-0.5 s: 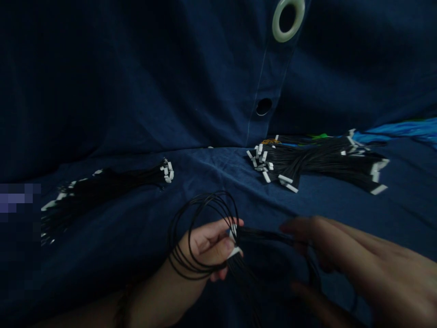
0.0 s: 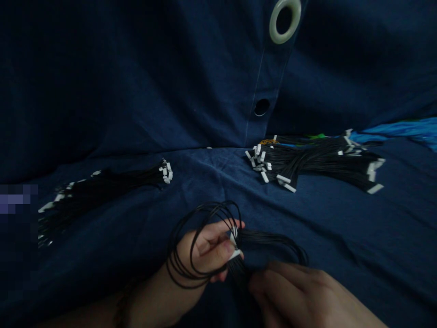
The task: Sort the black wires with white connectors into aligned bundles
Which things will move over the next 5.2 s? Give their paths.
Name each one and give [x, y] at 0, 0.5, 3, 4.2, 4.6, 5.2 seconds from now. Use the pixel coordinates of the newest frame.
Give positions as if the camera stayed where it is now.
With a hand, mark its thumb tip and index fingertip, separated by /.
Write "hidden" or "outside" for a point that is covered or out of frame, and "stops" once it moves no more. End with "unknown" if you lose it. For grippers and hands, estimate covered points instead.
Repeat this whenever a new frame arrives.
looped black wire bundle with white connectors: [235, 241] [236, 242] [241, 264] [249, 264] [227, 232] [229, 233]
left hand: [241, 241]/[243, 223] [242, 241]/[244, 227] [251, 262]/[255, 243] [255, 266]/[260, 251] [234, 228]/[235, 216] [235, 232]/[236, 217]

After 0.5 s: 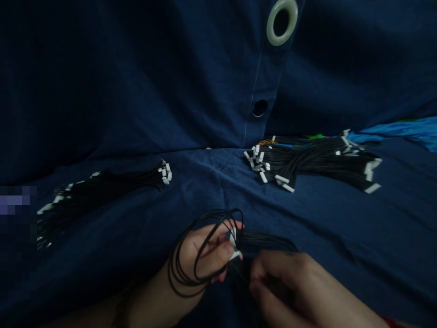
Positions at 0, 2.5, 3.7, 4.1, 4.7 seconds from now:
looped black wire bundle with white connectors: [235, 242] [239, 264] [247, 264] [226, 232] [228, 234]
left hand: [241, 241]/[243, 227] [249, 261]/[253, 243] [254, 265]/[258, 251] [232, 228]/[234, 216] [234, 232]/[235, 218]

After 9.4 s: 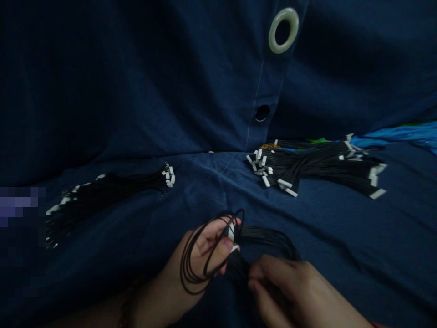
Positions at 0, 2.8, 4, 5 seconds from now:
looped black wire bundle with white connectors: [234, 237] [245, 260] [241, 262] [235, 252]
left hand: [242, 240]/[242, 223] [250, 264]/[253, 242] [252, 269]/[245, 239] [240, 254]/[240, 232]
right hand: [255, 285]/[253, 304] [276, 265]/[278, 288] [345, 306]/[337, 307] unknown

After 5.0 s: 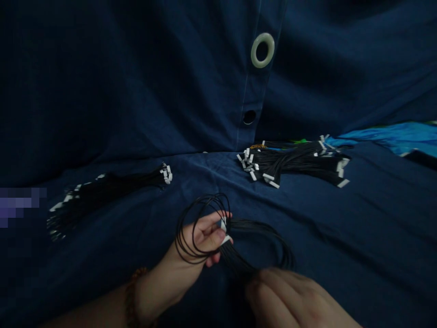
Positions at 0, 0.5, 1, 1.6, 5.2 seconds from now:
looped black wire bundle with white connectors: [225, 229] [222, 225] [226, 232] [224, 227] [252, 269]
left hand: [228, 228]/[229, 215] [228, 227]/[227, 211] [233, 236]/[233, 217] [232, 228]/[228, 215] [258, 272]/[256, 250]

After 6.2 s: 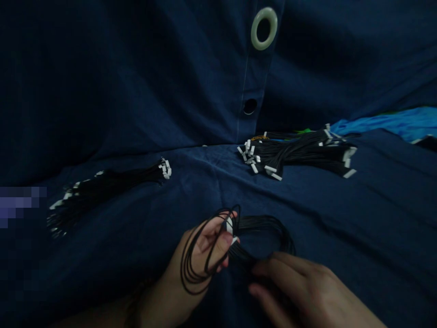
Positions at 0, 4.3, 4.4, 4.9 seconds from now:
looped black wire bundle with white connectors: [232, 231] [243, 243] [231, 227] [221, 219]
left hand: [237, 231]/[237, 219] [248, 247]/[248, 228] [238, 232]/[235, 215] [226, 217]/[224, 205]
right hand: [262, 282]/[255, 288] [288, 270]/[274, 263] [288, 262]/[275, 245] [302, 240]/[301, 210]

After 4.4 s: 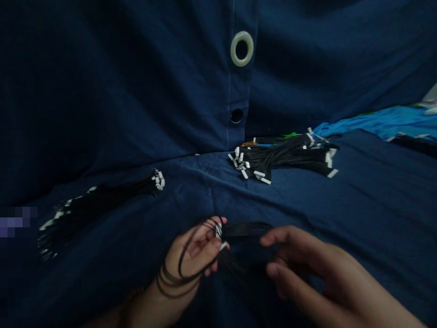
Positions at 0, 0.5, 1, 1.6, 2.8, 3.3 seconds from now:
looped black wire bundle with white connectors: [221, 235] [211, 229] [214, 230] [220, 236] [219, 236] [221, 241]
left hand: [226, 240]/[225, 223] [216, 226]/[215, 213] [220, 230]/[217, 214] [225, 235]/[224, 220] [224, 238]/[223, 220] [226, 244]/[226, 225]
right hand: [271, 265]/[260, 250] [283, 243]/[281, 214] [261, 281]/[235, 279] [236, 280]/[231, 283] [260, 288]/[243, 291] unknown

